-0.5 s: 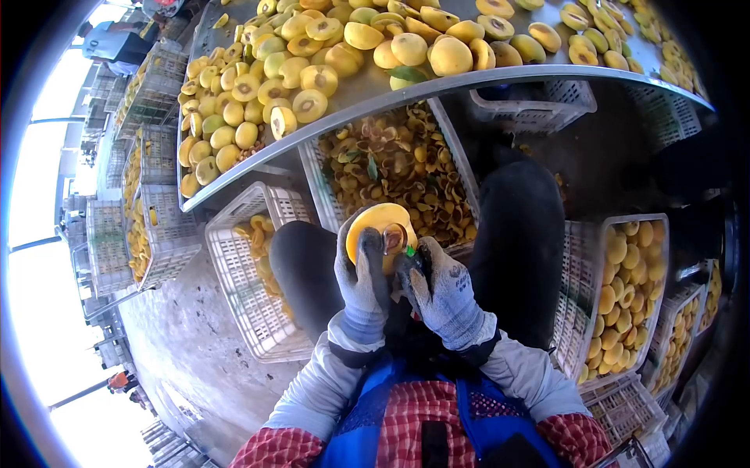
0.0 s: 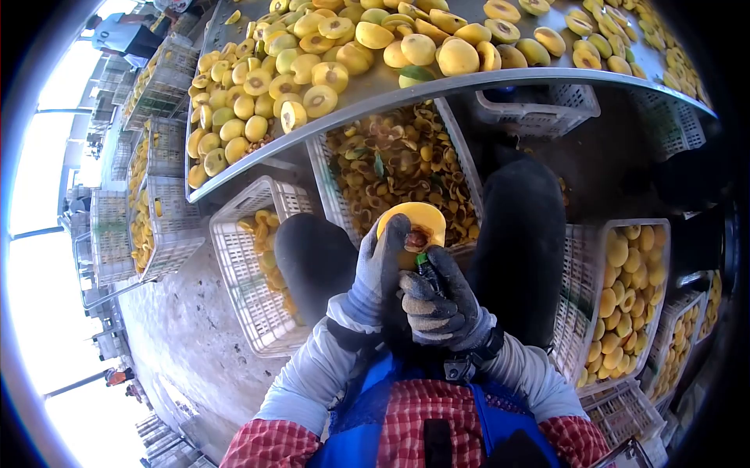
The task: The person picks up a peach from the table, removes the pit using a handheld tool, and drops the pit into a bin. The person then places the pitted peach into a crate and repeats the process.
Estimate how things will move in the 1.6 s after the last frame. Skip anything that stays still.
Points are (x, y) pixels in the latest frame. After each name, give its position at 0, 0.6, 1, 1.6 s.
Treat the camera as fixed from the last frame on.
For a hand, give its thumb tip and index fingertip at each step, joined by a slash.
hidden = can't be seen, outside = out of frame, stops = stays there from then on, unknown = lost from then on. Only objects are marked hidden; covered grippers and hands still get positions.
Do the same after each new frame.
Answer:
green-handled pitting tool: (424, 263) (409, 230) (434, 196) (410, 252)
yellow peach half: (293, 116) (290, 103) (362, 129) (393, 226)
left hand: (396, 219)/(412, 215) (297, 121)/(271, 106) (365, 175)/(357, 115) (366, 218)/(383, 207)
right hand: (436, 246)/(424, 289) (418, 221)/(400, 258) (422, 205)/(414, 209) (405, 266)/(416, 257)

